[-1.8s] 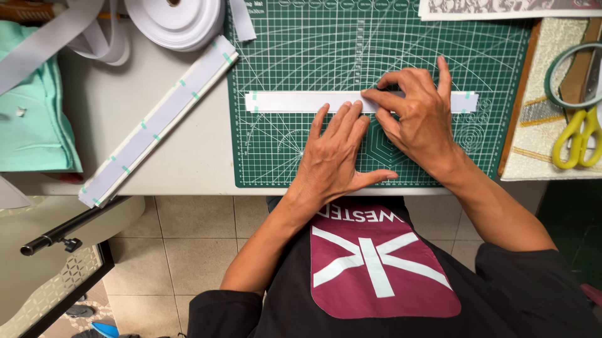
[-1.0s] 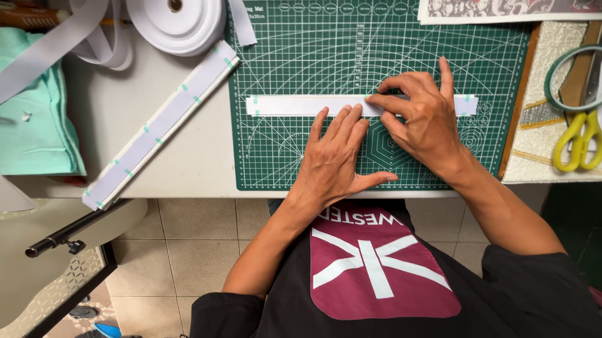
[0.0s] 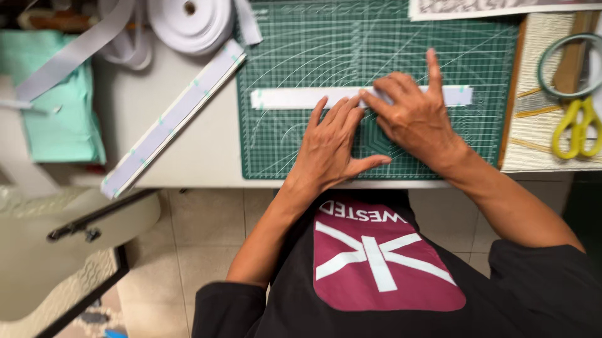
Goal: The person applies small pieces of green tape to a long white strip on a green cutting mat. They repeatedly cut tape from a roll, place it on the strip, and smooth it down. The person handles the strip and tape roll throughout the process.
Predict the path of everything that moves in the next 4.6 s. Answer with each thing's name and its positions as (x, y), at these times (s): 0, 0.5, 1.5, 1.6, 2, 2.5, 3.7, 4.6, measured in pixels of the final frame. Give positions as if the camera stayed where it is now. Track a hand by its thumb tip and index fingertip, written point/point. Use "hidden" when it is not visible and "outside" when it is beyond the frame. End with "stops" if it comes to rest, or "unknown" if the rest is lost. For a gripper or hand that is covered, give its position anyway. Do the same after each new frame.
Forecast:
small piece of green tape: hidden hidden hidden hidden hidden (373, 128) (363, 103) (361, 102)
left hand: (390, 162)/(358, 108) (391, 163)/(359, 112) (381, 163)/(363, 108) (373, 146)/(365, 108) (347, 122)/(348, 113) (366, 134)/(362, 131) (344, 131)/(361, 115) (351, 133)/(371, 124)
right hand: (374, 110)/(366, 95) (392, 115)/(381, 102) (379, 118)/(393, 102) (379, 117)/(397, 102) (382, 123)/(401, 109) (385, 125)/(395, 106) (364, 93)/(366, 73) (359, 94)/(365, 75)

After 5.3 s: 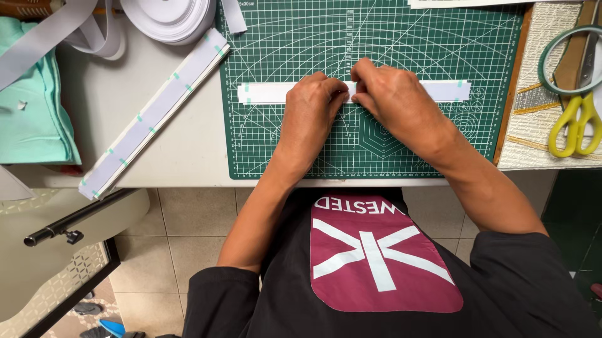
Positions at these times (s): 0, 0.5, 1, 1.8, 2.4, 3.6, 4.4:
left hand: (346, 93)/(344, 91) (346, 95)/(344, 91) (347, 95)/(344, 91) (344, 95)/(342, 91) (348, 96)/(346, 92) (365, 99)/(353, 98) (363, 107)/(357, 98)
right hand: (353, 95)/(357, 80) (351, 98)/(358, 81) (351, 100)/(359, 83) (375, 112)/(358, 98) (377, 126)/(366, 102) outside outside

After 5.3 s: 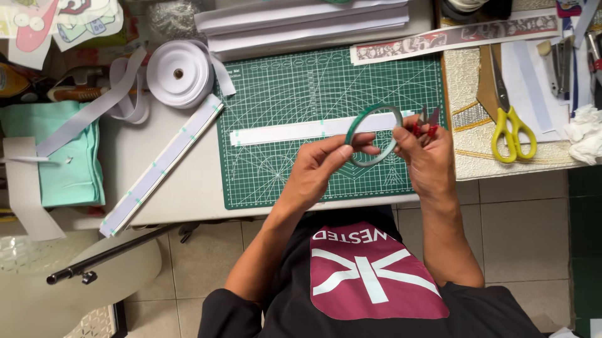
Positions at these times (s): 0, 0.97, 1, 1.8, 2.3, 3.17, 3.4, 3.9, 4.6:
green tape roll: (374, 135) (332, 127) (332, 127) (350, 164) (351, 172) (342, 198) (337, 199) (327, 200) (330, 201)
red-handled thread snips: (426, 131) (390, 147) (390, 146) (377, 146) (382, 139) (377, 140) (367, 144) (344, 162) (344, 163)
left hand: (348, 146)/(369, 136) (356, 157)/(357, 135) (356, 158)/(357, 136) (372, 194)/(353, 132) (368, 199)/(354, 132) (358, 210)/(356, 145) (347, 210)/(347, 147) (337, 210)/(338, 150) (341, 213)/(342, 153)
right hand: (398, 128)/(397, 125) (355, 144)/(361, 128) (355, 143)/(361, 128) (356, 143)/(362, 137) (357, 139)/(362, 133) (355, 150)/(355, 142) (381, 147)/(354, 146) (356, 159)/(352, 173) (351, 166)/(349, 172)

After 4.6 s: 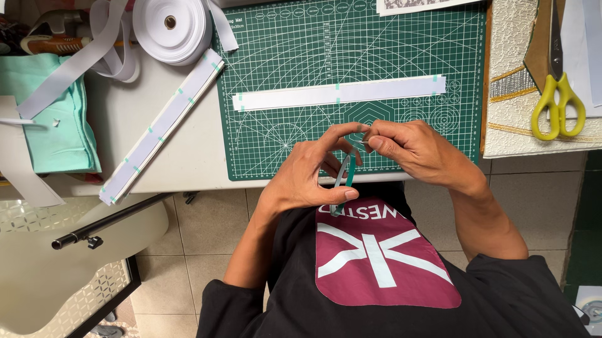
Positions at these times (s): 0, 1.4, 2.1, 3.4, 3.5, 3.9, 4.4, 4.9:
green tape roll: (345, 181) (348, 169) (356, 175) (347, 171) (347, 172) (349, 175) (349, 176) (354, 136)
red-handled thread snips: (368, 142) (402, 130) (403, 123) (365, 144) (364, 143) (363, 145) (363, 144) (386, 169)
left hand: (358, 196)/(362, 125) (367, 191)/(353, 117) (373, 197)/(362, 123) (357, 194)/(352, 123) (356, 193)/(353, 122) (357, 197)/(355, 126) (357, 197)/(355, 123) (364, 162)/(332, 98)
right hand: (371, 141)/(367, 147) (367, 140)/(366, 125) (372, 130)/(373, 126) (367, 137)/(366, 147) (366, 139)/(365, 147) (365, 143)/(364, 151) (367, 143)/(366, 150) (368, 176)/(366, 162)

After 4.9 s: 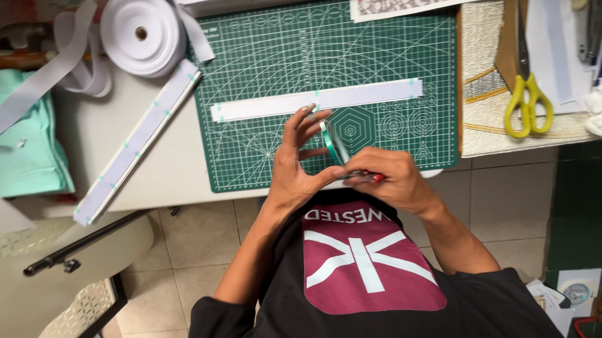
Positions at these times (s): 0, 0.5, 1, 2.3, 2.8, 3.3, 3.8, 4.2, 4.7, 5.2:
green tape roll: (334, 146) (504, 54) stops
red-handled thread snips: (369, 176) (495, 92) (577, 68) (569, 70) stops
small piece of green tape: hidden hidden hidden (423, 69) (364, 81) (358, 83) (360, 84) stops
left hand: (346, 169)/(311, 106) (353, 161)/(335, 117) (361, 170)/(339, 120) (378, 144)/(363, 108) (386, 148)/(366, 104) (387, 148)/(368, 103) (387, 147)/(369, 103) (388, 147)/(370, 102) (395, 155)/(367, 97) (394, 156)/(365, 96)
right hand: (352, 183)/(349, 169) (494, 92)/(496, 80) (566, 76)/(594, 60) (425, 73)/(431, 51) (366, 77)/(362, 61) (354, 75)/(356, 66) (354, 74)/(358, 67) (356, 74)/(358, 68) (352, 73)/(351, 67) (373, 95)/(369, 86)

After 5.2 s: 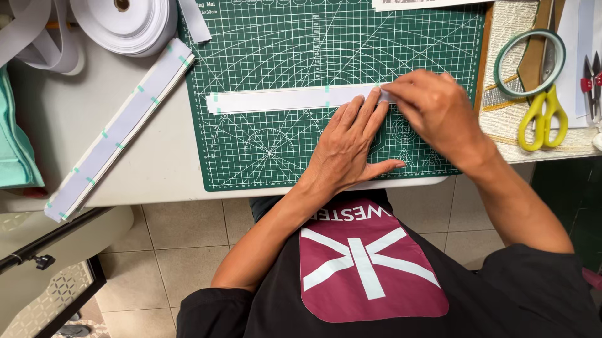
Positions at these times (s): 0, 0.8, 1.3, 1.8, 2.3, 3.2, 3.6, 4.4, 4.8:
left hand: (406, 165)/(381, 97) (399, 170)/(373, 111) (397, 171)/(371, 115) (396, 169)/(371, 114) (397, 170)/(372, 116) (396, 166)/(370, 111) stops
right hand: (390, 97)/(386, 86) (387, 105)/(381, 90) (389, 117)/(387, 101) (387, 119)/(388, 98) (386, 118)/(387, 97) (382, 107)/(377, 87) (381, 100)/(377, 88) stops

